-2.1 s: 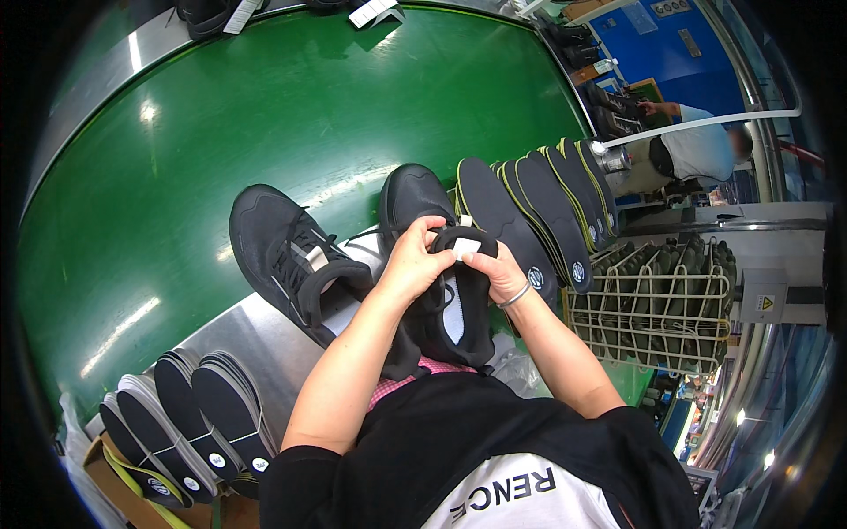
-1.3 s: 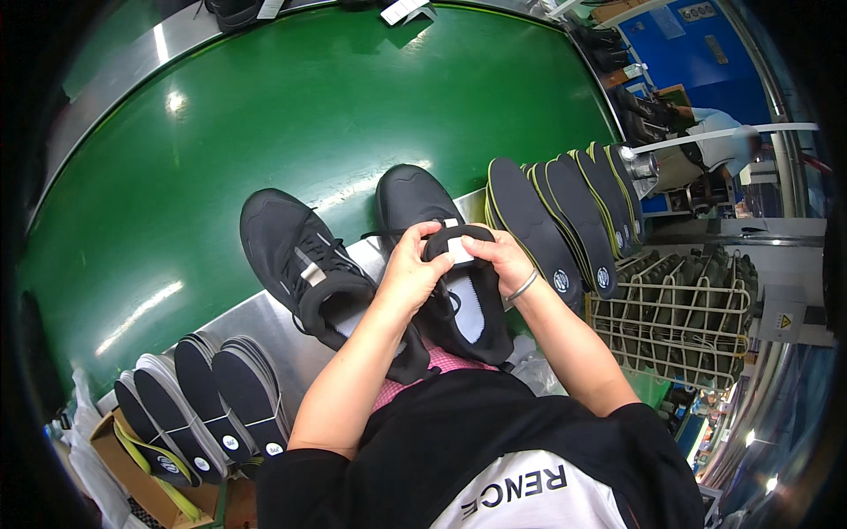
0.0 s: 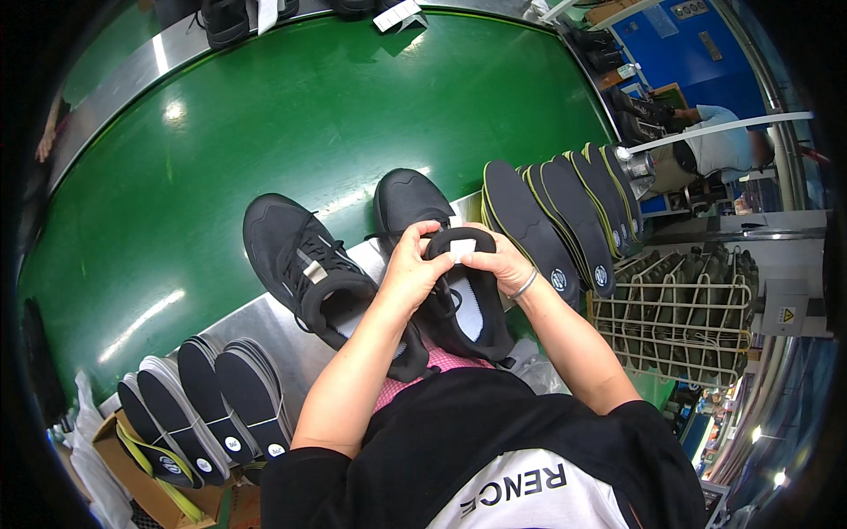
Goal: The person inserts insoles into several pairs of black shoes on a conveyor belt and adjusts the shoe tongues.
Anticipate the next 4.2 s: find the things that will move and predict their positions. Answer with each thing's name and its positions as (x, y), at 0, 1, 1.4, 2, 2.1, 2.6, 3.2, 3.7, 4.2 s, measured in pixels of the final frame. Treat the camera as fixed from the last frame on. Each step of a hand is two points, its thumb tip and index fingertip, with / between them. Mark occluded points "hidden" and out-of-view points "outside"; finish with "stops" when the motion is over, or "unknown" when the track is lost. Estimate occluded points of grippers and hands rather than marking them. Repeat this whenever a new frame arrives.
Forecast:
black lace-up shoe: (441, 264) (442, 266) (437, 250) (417, 289) stops
left hand: (456, 256)/(437, 227) (457, 256)/(439, 228) (466, 289)/(449, 246) (323, 275)/(291, 247) (327, 278)/(295, 249) (335, 284)/(299, 252) (333, 280)/(303, 250) stops
right hand: (464, 257)/(454, 232) (466, 257)/(455, 234) (478, 256)/(474, 223) (334, 254)/(325, 247) (336, 254)/(326, 247) (338, 268)/(330, 245) stops

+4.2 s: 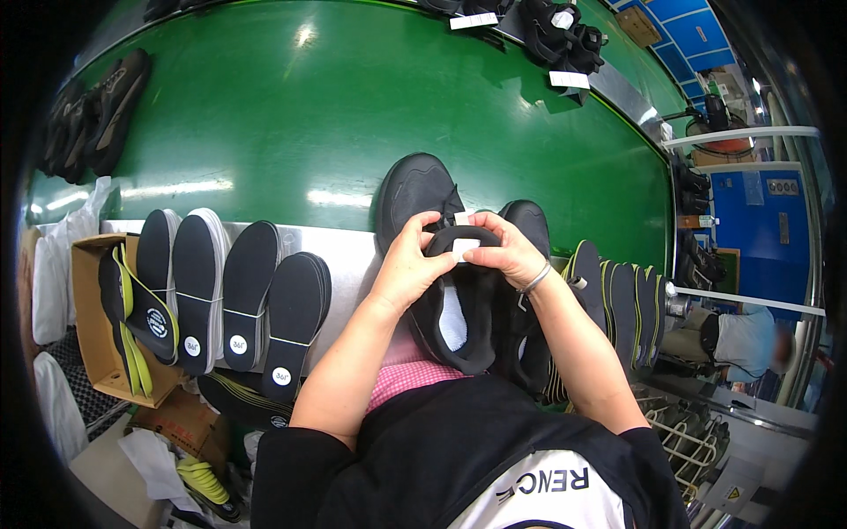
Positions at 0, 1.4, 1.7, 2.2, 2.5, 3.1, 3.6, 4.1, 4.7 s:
left hand: (456, 256)/(437, 218) (455, 257)/(438, 219) (457, 256)/(441, 218) (457, 254)/(442, 219) (462, 246)/(450, 214) (460, 247)/(440, 213) (454, 224)/(435, 188) (456, 237)/(433, 201) (455, 237)/(436, 199)
right hand: (467, 254)/(462, 225) (467, 256)/(462, 226) (468, 257)/(462, 226) (465, 257)/(469, 229) (502, 303)/(522, 272) (490, 313)/(511, 268) (469, 213)/(462, 216) (468, 237)/(461, 230) (468, 235)/(461, 224)

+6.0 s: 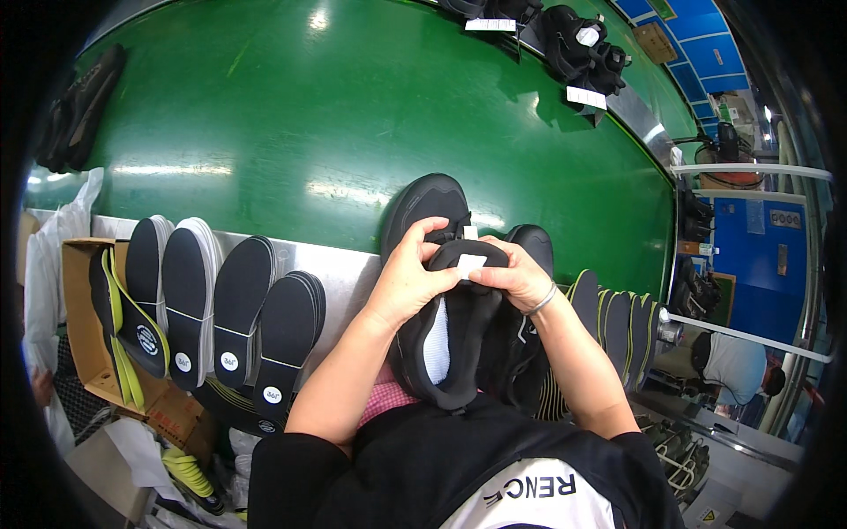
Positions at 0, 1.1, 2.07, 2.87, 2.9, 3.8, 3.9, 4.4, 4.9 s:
black lace-up shoe: (521, 329) (521, 329) (521, 329) (521, 329) (521, 329) (521, 329) (521, 329) (521, 329) (515, 299)
black lace-up shoe: (439, 294) (419, 299) (451, 403) (188, 36) (190, 36) hidden hidden hidden hidden
left hand: (462, 275)/(445, 223) (459, 272)/(443, 223) (456, 249)/(451, 222) (189, 36)/(191, 47) (190, 39)/(189, 50) outside/(217, 8) outside/(238, 3) outside outside
right hand: (473, 273)/(465, 252) (471, 275)/(463, 246) (497, 387)/(515, 366) (471, 311)/(493, 295) (471, 308)/(493, 292) (473, 300)/(489, 290) (474, 305)/(489, 295) (479, 341)/(490, 324) (481, 339)/(496, 319)

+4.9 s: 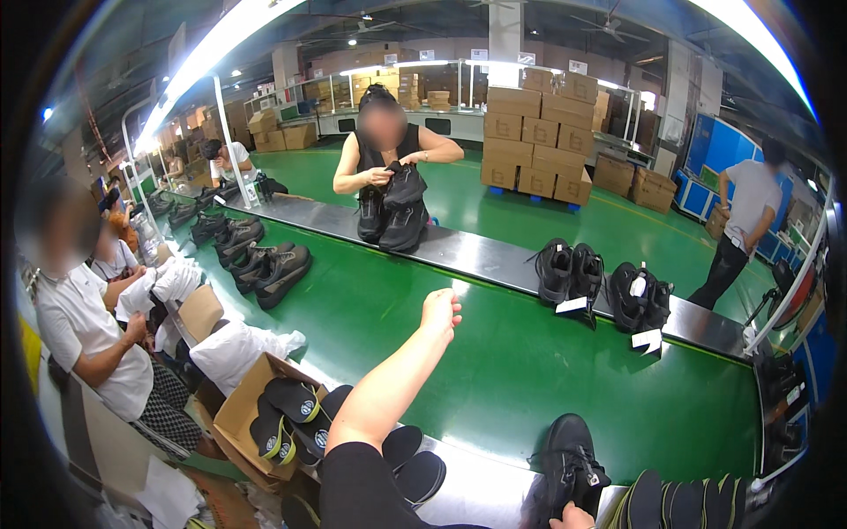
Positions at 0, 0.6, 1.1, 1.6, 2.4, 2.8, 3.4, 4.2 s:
black lace-up shoe: (570, 479) (572, 481) (572, 483) (571, 484) (561, 446) (558, 439) (593, 491) (598, 513)
black lace-up shoe: (404, 186) (404, 186) (404, 186) (404, 186) (438, 317) (447, 321) (534, 435) (556, 519)
left hand: (454, 289)/(455, 291) (450, 294)/(451, 296) (448, 298)/(449, 300) (436, 294)/(438, 301) (440, 312)/(395, 300) (442, 299)/(435, 291) (500, 390)/(502, 396) (573, 522)/(562, 498)
right hand: (550, 521)/(566, 510) (550, 521)/(567, 510) (550, 523)/(566, 511) (551, 525)/(566, 516) (555, 481)/(567, 476) (555, 479)/(555, 474) outside/(570, 527) outside

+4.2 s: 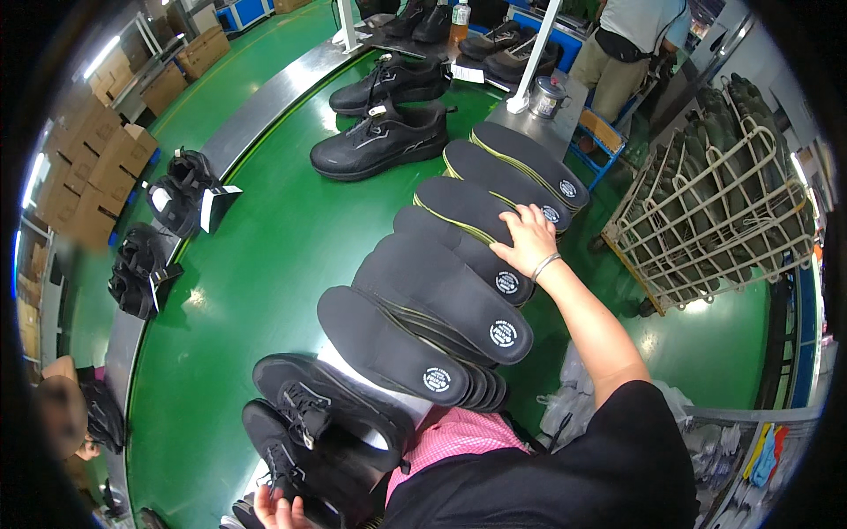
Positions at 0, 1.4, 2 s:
left hand: (286, 498)/(265, 483) outside outside
right hand: (496, 249)/(504, 217) (313, 420)/(296, 405) (283, 505)/(270, 495)

